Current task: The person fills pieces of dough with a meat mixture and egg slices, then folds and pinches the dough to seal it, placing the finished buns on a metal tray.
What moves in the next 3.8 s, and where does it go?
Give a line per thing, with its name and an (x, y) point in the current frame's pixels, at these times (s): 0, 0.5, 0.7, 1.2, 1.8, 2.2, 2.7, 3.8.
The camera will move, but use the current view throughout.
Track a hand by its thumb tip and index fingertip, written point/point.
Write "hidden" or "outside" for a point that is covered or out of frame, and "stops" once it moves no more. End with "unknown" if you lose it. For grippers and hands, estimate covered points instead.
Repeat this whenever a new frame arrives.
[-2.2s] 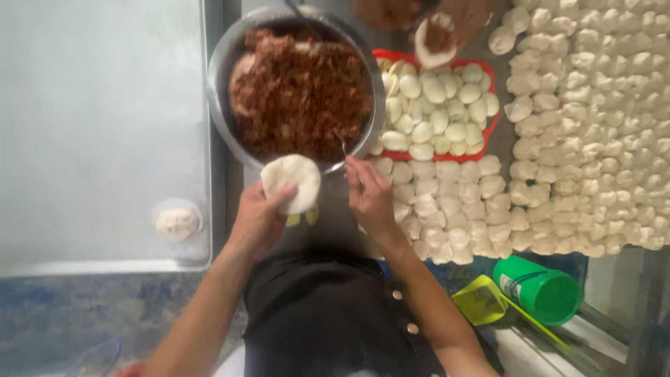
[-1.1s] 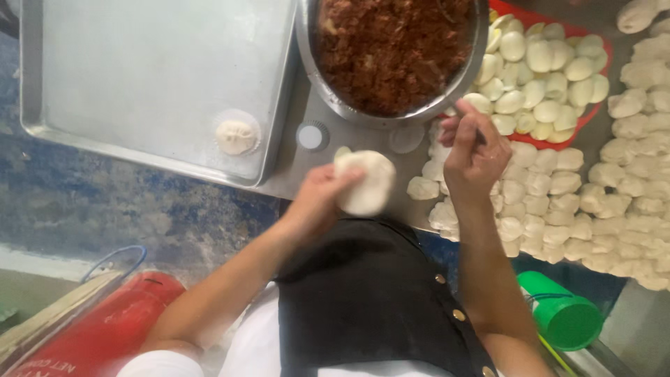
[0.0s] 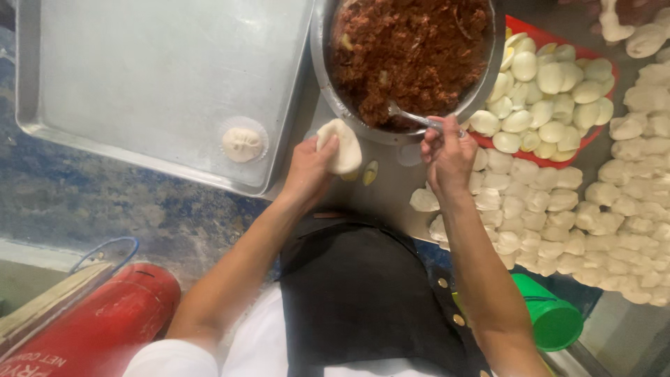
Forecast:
white dough wrapper / bun: (340, 146) (374, 91) (325, 62) (315, 145) (361, 97) (365, 107) (373, 110) (545, 43)
metal fork: (415, 117) (406, 132) (416, 126) (368, 120) (393, 140) (412, 145) (433, 145) (495, 127)
left hand: (336, 135)/(347, 132) (356, 75)/(375, 72) (311, 52)/(331, 45) (306, 133)/(320, 127) (343, 83)/(366, 72) (370, 100)/(375, 82) (374, 101)/(382, 86) outside/(563, 16)
right hand: (452, 116)/(430, 120) (419, 172)/(422, 152) (431, 162)/(426, 145) (390, 137)/(384, 128) (412, 184)/(411, 165) (431, 178)/(428, 156) (441, 172)/(437, 155) (482, 139)/(469, 133)

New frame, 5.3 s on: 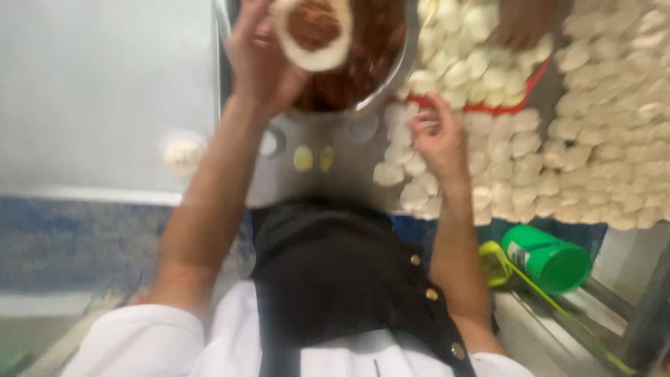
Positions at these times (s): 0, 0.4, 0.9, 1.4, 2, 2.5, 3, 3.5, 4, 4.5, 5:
white dough wrapper / bun: (313, 29) (238, 162) (274, 157) (288, 157) (279, 178) (287, 154) (297, 177) (306, 184) (281, 169) (249, 156) (260, 157)
boiled egg wedge: (327, 158) (318, 153) (334, 141) (317, 144) (311, 159) (314, 143) (318, 159) (310, 153) (301, 145) (267, 136) (282, 137)
left hand: (260, 2)/outside (200, 149)/(240, 140) (254, 147)/(275, 135) (288, 160)/(298, 135) (276, 180)/(293, 143) (286, 170)/(282, 126) (295, 183)/(300, 143) (310, 188)/(317, 158) (284, 169)/(292, 140) (247, 155)/(255, 128) (261, 158)/(266, 129)
right hand: (408, 126)/(421, 97) (311, 161)/(316, 143) (316, 147)/(320, 131) (304, 166)/(303, 152) (303, 180)/(290, 163) (320, 170)/(329, 160) (322, 180)/(328, 156) (323, 185)/(320, 176) (356, 155)/(333, 134) (307, 155)/(315, 150) (305, 157)/(304, 144)

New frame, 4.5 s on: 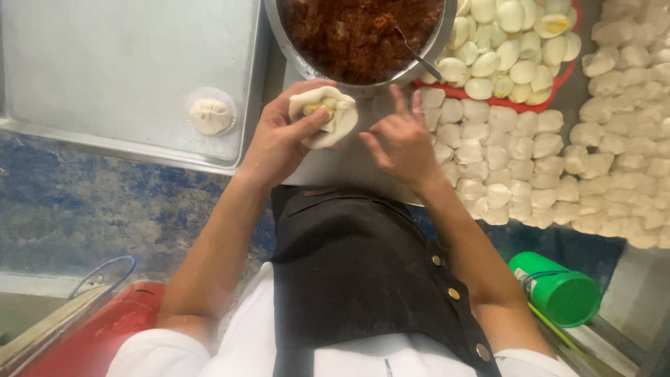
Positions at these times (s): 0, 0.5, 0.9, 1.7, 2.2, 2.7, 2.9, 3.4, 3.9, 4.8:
white dough wrapper / bun: (325, 116) (333, 120) (366, 136) (367, 132) (373, 120) (363, 128) (364, 114) (375, 129) stops
left hand: (325, 113)/(334, 87) (335, 120)/(343, 91) (366, 145)/(378, 117) (365, 136)/(374, 99) (355, 119)/(368, 96) (331, 145)/(359, 87) (365, 141)/(362, 82) (361, 128)/(389, 112) (360, 109)/(389, 93) (372, 116)/(380, 97)
right hand: (368, 130)/(374, 126) (376, 127)/(374, 115) (377, 146)/(384, 119) (376, 143)/(381, 126) (378, 134)/(391, 121) (387, 131)/(386, 117) (385, 127)/(387, 105) (394, 144)/(403, 128) (390, 147)/(394, 133) (385, 140)/(392, 127)

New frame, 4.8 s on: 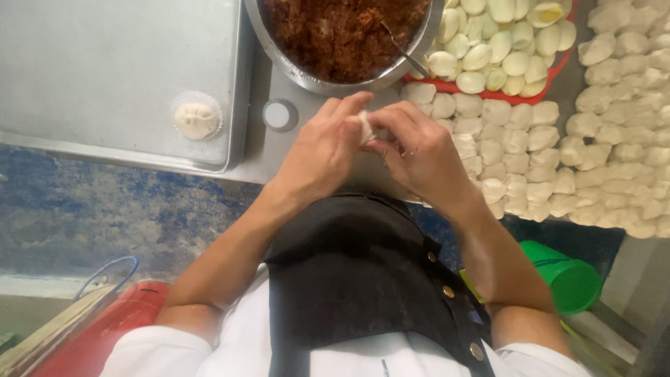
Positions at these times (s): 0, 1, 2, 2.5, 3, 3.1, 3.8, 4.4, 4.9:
white dough wrapper / bun: (364, 128) (392, 152) (450, 132) (369, 126) stops
metal fork: (406, 55) (406, 55) (406, 55) (406, 55) (406, 55) (406, 55) (406, 55) (406, 55) (405, 38)
white paper liner: (386, 98) (386, 98) (397, 141) (357, 122) (372, 126) stops
white dough piece / bun: (415, 152) (415, 152) (415, 152) (415, 152) (401, 150) (399, 152) (369, 180) (356, 159) (342, 142)
left hand: (355, 115)/(366, 94) (366, 132)/(379, 152) (347, 104)/(369, 126) (340, 117)/(350, 125) (337, 126)/(339, 120) (345, 128)/(351, 123) (370, 85)/(424, 52) (331, 61)/(363, 49) (341, 155)/(346, 147)
right hand: (372, 138)/(379, 125) (382, 166)/(396, 135) (446, 140)/(463, 122) (369, 139)/(377, 111) (401, 158)/(415, 142) (402, 160)/(408, 149) (376, 112)/(405, 50) (370, 145)/(373, 117) (407, 51)/(419, 36)

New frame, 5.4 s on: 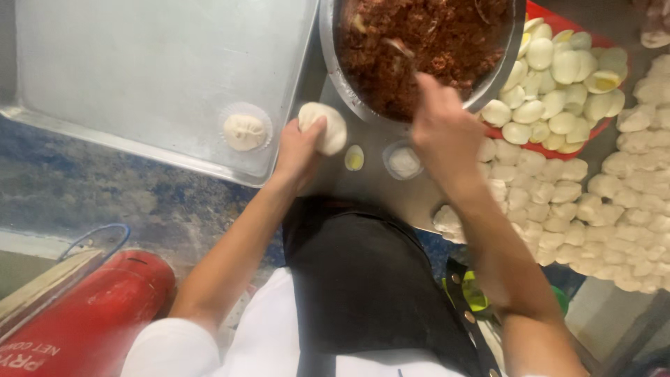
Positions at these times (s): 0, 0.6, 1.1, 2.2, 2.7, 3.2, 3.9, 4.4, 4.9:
metal fork: (408, 60) (395, 94) (415, 99) (458, 144) stops
boiled egg slice: (355, 158) (355, 158) (355, 158) (355, 158) (346, 174) (368, 176) (362, 192) (383, 180) (390, 203)
white dough piece / bun: (323, 128) (336, 115) (359, 70) (318, 150) (322, 183) (336, 176) (359, 189) (373, 165) (382, 192)
left hand: (321, 118)/(326, 113) (330, 104)/(344, 100) (336, 50)/(359, 47) (315, 142)/(323, 128) (321, 170)/(328, 163) (326, 165)/(337, 155) (364, 193)/(369, 161) (387, 187)/(370, 140) (391, 208)/(394, 167)
right hand: (427, 104)/(423, 81) (412, 110)/(401, 95) (441, 149)/(439, 119) (371, 165)/(378, 148) (348, 174)/(351, 161) (370, 175)/(368, 158) (382, 190)/(384, 174) (398, 191)/(413, 171) (409, 205)/(422, 195)

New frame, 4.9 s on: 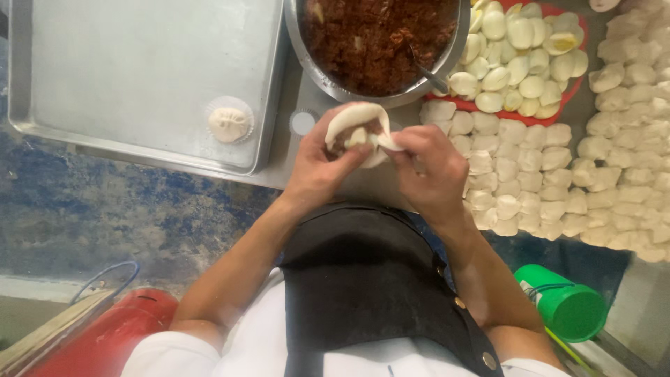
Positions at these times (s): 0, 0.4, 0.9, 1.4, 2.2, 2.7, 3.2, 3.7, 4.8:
white dough piece / bun: (359, 133) (374, 143) (388, 157) (387, 138) (378, 140) (382, 147) (382, 132) (381, 130) (329, 156)
left hand: (370, 148)/(368, 107) (379, 148)/(387, 119) (388, 156)/(399, 133) (381, 140)/(382, 109) (337, 141)/(377, 98) (359, 136)/(398, 128) (331, 97)/(381, 104) (349, 101)/(393, 111) (302, 150)/(299, 127)
right hand: (390, 146)/(400, 133) (388, 151)/(403, 140) (391, 165)/(405, 149) (392, 150)/(409, 146) (386, 149)/(394, 138) (396, 161)/(401, 134) (402, 142)/(407, 133) (396, 143)/(405, 124) (333, 170)/(318, 135)

